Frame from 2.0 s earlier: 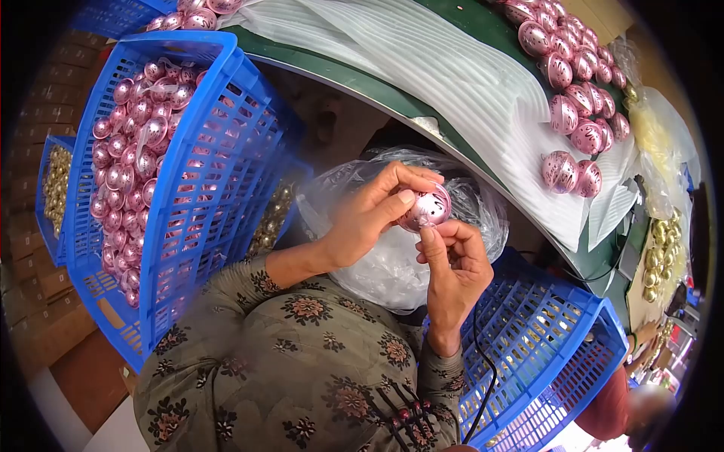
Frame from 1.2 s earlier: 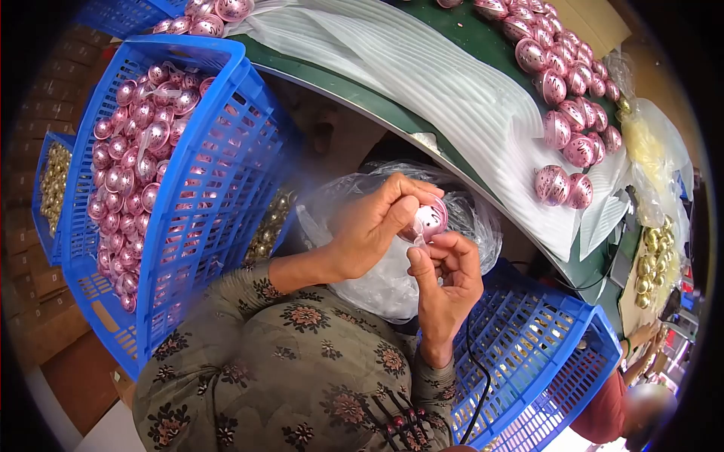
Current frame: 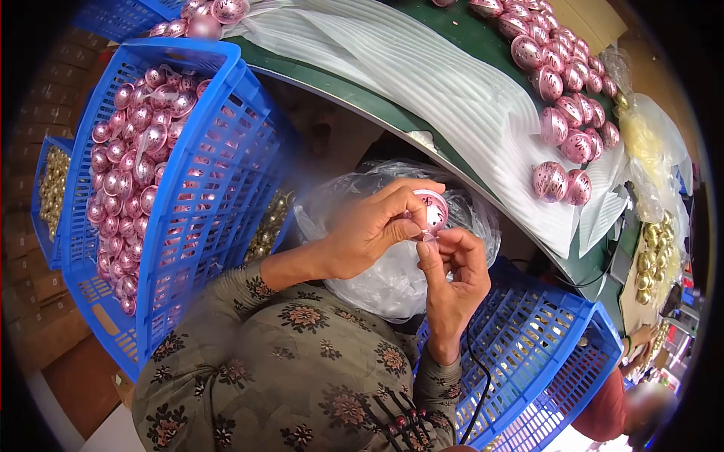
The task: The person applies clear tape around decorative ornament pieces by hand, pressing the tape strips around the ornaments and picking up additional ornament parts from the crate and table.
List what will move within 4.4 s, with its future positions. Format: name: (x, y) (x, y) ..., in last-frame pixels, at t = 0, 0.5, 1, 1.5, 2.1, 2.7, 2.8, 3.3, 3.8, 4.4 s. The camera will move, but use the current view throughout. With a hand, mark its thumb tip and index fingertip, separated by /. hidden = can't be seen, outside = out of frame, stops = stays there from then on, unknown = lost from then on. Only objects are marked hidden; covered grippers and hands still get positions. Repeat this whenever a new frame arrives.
pink patterned ball ornament: (429, 211) (417, 232) (399, 236) (390, 240) (390, 239) (396, 245) (395, 245) (400, 241) (398, 245) (395, 249)
sheer white ribbon strip: (428, 235) (428, 235) (401, 199) (398, 214) (406, 244) (417, 231) (421, 231) (438, 240) (442, 225) (434, 229)
left hand: (420, 229)/(420, 224) (430, 222)/(424, 217) (400, 154)/(397, 153) (401, 176)/(403, 161) (389, 166)/(404, 151) (418, 213)/(436, 192) (423, 218)/(437, 194) (435, 251)/(438, 231) (433, 227)/(434, 226) (423, 233)/(443, 214)
right hand: (422, 248)/(440, 235) (412, 245)/(436, 222) (419, 256)/(430, 243) (418, 273)/(411, 259) (439, 247)/(441, 240) (418, 239)/(431, 213) (420, 237)/(431, 216) (445, 235)/(453, 232) (443, 235)/(450, 219) (444, 213)/(441, 211)

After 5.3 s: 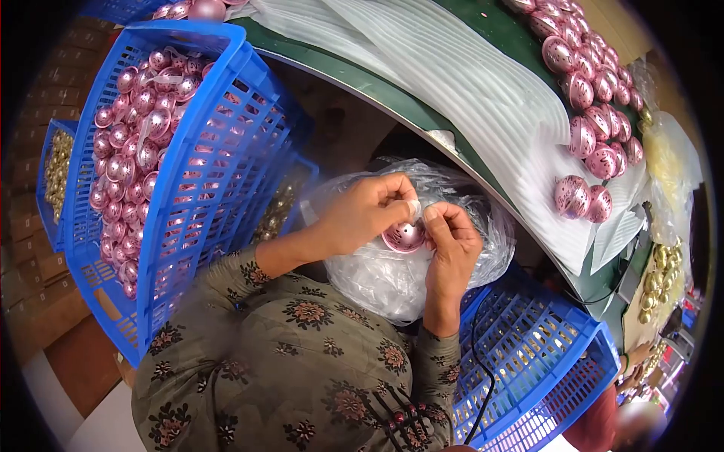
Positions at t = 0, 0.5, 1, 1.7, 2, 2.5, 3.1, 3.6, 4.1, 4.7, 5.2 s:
pink patterned ball ornament: (404, 234) (421, 210) (405, 233) (401, 231) (400, 231) (399, 226) (397, 233) (393, 233) (402, 250) (103, 140) hidden
sheer white ribbon strip: (415, 210) (405, 199) (403, 209) (403, 217) (402, 206) (385, 199) (393, 205) (392, 207) (421, 237) (62, 171) hidden
left hand: (410, 207)/(408, 212) (401, 197)/(407, 202) (406, 209)/(409, 209) (398, 211)/(400, 208) (395, 189)/(397, 197) (355, 173)/(358, 180) (359, 178)/(363, 183) (362, 176)/(365, 176) (410, 216)/(407, 217) (41, 188)/(32, 180) (315, 186)/(319, 170)
right hand: (429, 213)/(428, 210) (410, 224)/(412, 208) (412, 218)/(412, 206) (409, 217)/(414, 214) (407, 221)/(424, 224) (406, 221)/(409, 220) (418, 225)/(419, 222) (418, 232)/(420, 235) (421, 248)/(424, 243) (445, 250)/(450, 237) (405, 241)/(411, 236)

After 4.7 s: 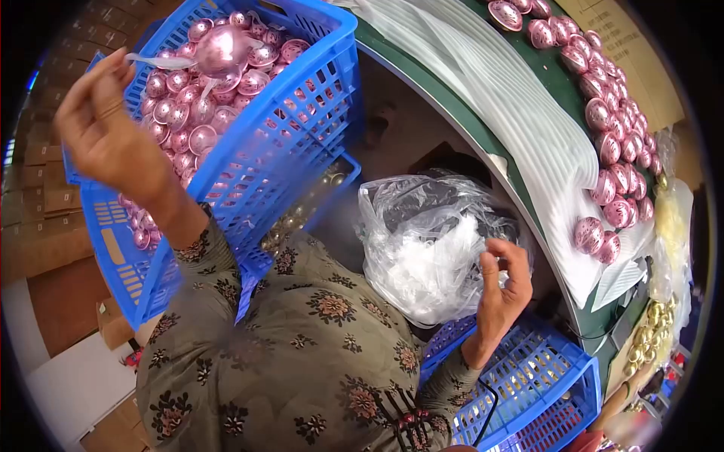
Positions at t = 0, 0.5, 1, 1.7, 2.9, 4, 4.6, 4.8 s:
pink patterned ball ornament: hidden hidden hidden hidden (473, 217) (477, 231) (474, 236) (470, 238)
left hand: (127, 66)/(119, 54) (397, 173)/(404, 160) (443, 36)/(445, 9) outside (461, 238)/(477, 192) (470, 247)/(475, 222) (473, 253)/(472, 230) (476, 235)/(472, 224)
right hand: (484, 257)/(491, 246) (449, 244)/(454, 241) (473, 238)/(476, 235) (477, 236)/(481, 234) (474, 269)/(476, 269) (471, 270)/(476, 273) (471, 268)/(478, 268) (466, 262)/(479, 260)

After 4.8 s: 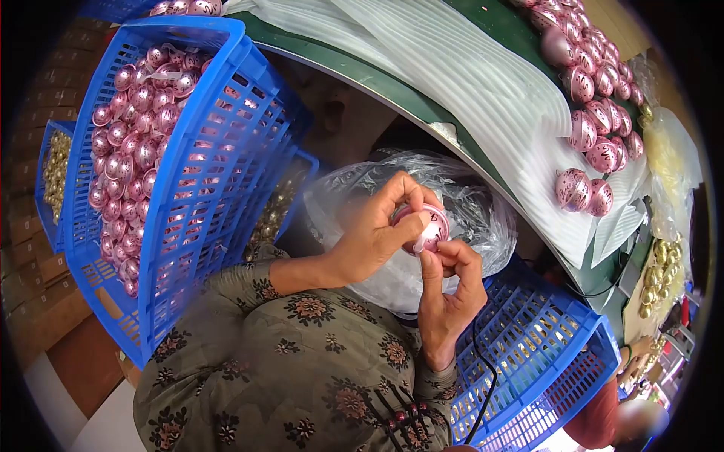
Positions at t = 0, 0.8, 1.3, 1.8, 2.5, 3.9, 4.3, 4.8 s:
pink patterned ball ornament: (423, 227) (453, 160) (412, 251) (401, 240) (406, 241) (413, 215) (415, 210) (399, 226)
sheer white ribbon strip: (421, 245) (433, 217) (427, 238) (426, 208) (437, 208) (403, 201) (401, 198) (400, 207)
left hand: (429, 223)/(423, 209) (446, 190)/(451, 175) (425, 224)/(427, 218) (414, 212)/(421, 194) (426, 218)/(428, 195) (402, 200)/(403, 205) (401, 199)/(408, 201) (400, 208)/(405, 203)
right hand: (426, 252)/(440, 248) (417, 248)/(445, 222) (433, 277)/(432, 263) (420, 220)/(416, 224) (441, 225)/(448, 207) (410, 218)/(413, 216) (408, 224)/(413, 204) (408, 214)/(411, 208)

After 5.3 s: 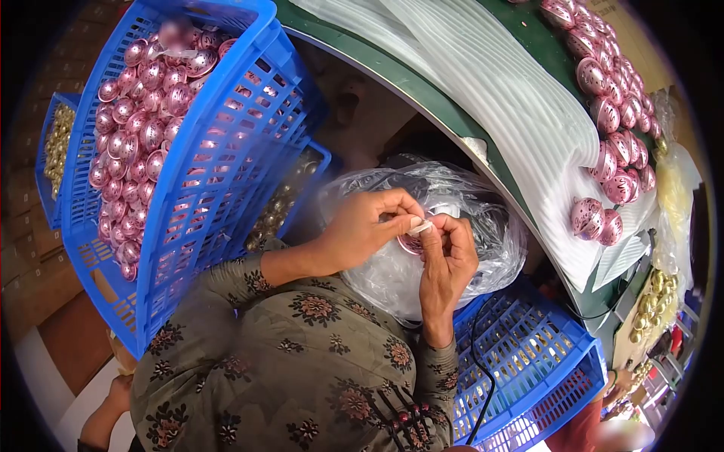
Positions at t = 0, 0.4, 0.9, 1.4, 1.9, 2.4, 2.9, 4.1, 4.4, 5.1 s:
pink patterned ball ornament: (415, 237) (410, 235) (422, 232) (380, 268) hidden hidden hidden hidden hidden hidden
sheer white ribbon strip: (420, 227) (414, 209) (405, 214) (322, 249) hidden hidden hidden hidden hidden hidden
pink patterned ball ornament: hidden hidden hidden hidden hidden hidden hidden hidden (498, 160) (443, 259)
sheer white ribbon strip: hidden hidden hidden hidden hidden (436, 249) (445, 230) hidden hidden hidden
left hand: (416, 224)/(417, 213) (406, 194)/(409, 201) (375, 185)/(381, 192) (231, 243)/(238, 228) (394, 251)/(404, 240) (439, 239)/(443, 236) (447, 225)/(452, 217) outside (506, 205)/(509, 122) unknown
right hand: (427, 225)/(428, 224) (419, 226)/(433, 231) (428, 238)/(433, 236) (461, 272)/(470, 266) (436, 220)/(431, 208) (434, 274)/(431, 268) (450, 234)/(452, 219) (460, 242)/(462, 244) (472, 247)/(480, 252) (439, 296)/(459, 288)

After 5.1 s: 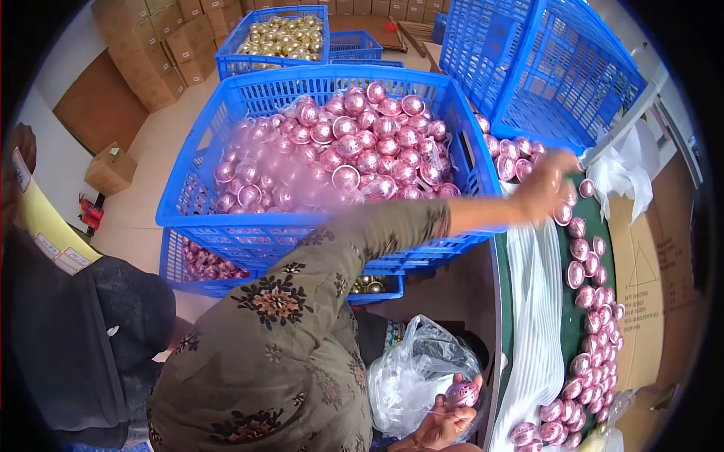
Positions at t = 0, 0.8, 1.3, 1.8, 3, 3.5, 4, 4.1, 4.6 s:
left hand: (571, 194)/(573, 169) (346, 134)/(336, 126) (313, 164)/(325, 158) (435, 369)/(452, 364) (457, 397)/(475, 383) (445, 406)/(469, 383) (439, 412)/(466, 395) (437, 412)/(466, 396) (446, 404)/(465, 387)
right hand: (445, 411)/(454, 414) (446, 411)/(451, 416) (443, 410)/(446, 410) (451, 395)/(449, 398) (450, 416)/(451, 416) (441, 417)/(440, 417) stops

